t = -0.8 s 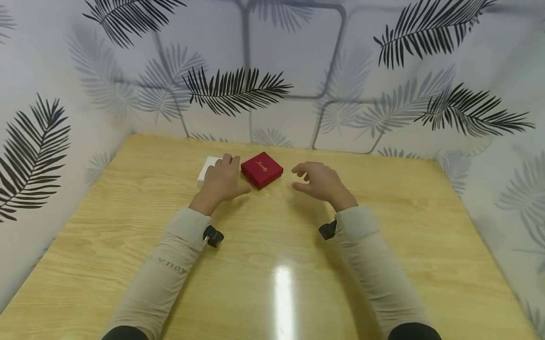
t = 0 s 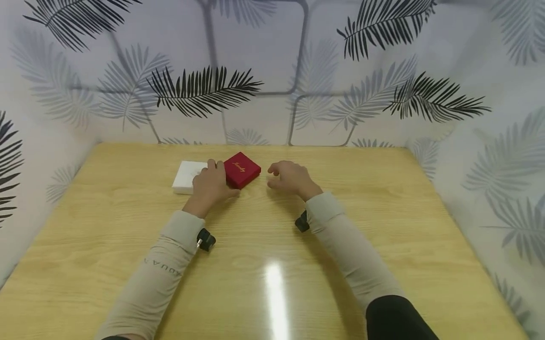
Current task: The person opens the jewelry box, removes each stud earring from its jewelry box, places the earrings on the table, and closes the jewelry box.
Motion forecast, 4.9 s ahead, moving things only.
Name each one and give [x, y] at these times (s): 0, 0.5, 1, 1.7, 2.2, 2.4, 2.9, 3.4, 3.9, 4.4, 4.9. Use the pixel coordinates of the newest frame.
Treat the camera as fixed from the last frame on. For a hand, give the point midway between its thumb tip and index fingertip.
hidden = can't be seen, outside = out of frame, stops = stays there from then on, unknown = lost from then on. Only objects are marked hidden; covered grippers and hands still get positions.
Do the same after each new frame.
red jewelry box lid with gold lettering: [241, 168] [242, 168] [244, 171] [246, 180] [248, 186] [249, 189] [252, 197] [255, 203] [259, 208] stops
red jewelry box base with black insert: [241, 174] [242, 173] [244, 177] [246, 185] [248, 192] [249, 195] [252, 202] [255, 209] [259, 214] stops
left hand: [235, 179] [236, 178] [239, 182] [239, 189] [240, 195] [241, 197] [244, 202] [245, 206] [250, 209] stops
right hand: [271, 177] [267, 178] [266, 180] [266, 183] [268, 185] [269, 187] [266, 193] [265, 198] [264, 202] [262, 206] [259, 210]

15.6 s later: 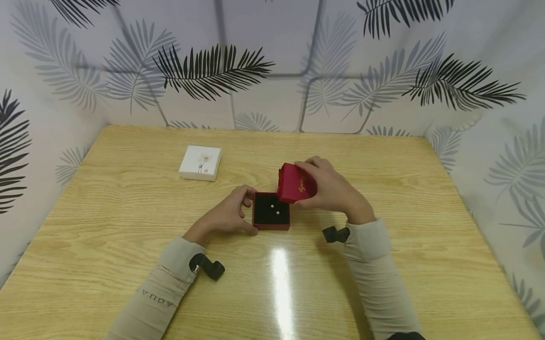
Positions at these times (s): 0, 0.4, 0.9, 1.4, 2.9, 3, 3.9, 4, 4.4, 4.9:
red jewelry box lid with gold lettering: [297, 183] [300, 183] [302, 181] [304, 178] hidden [308, 176] [311, 176] [311, 176] [312, 178] [316, 179]

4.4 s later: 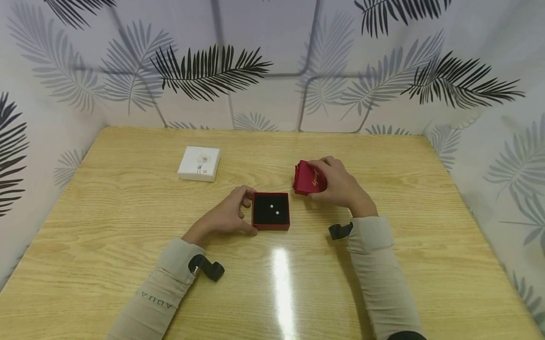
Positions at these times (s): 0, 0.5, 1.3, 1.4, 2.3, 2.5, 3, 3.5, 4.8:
right hand: [307, 178] [310, 179] [313, 179] [313, 180] [315, 180] [315, 180] [315, 178] [305, 176] [289, 191]

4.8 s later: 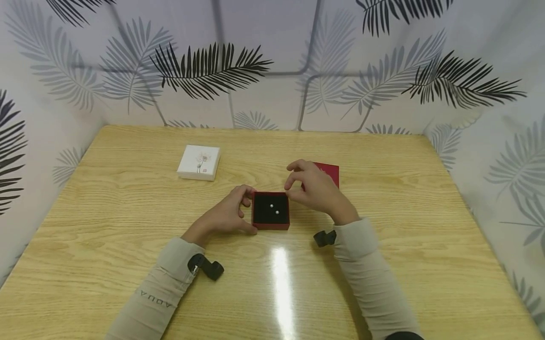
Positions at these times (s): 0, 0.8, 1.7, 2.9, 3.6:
right hand: [289, 190] [278, 198] [274, 201] stops

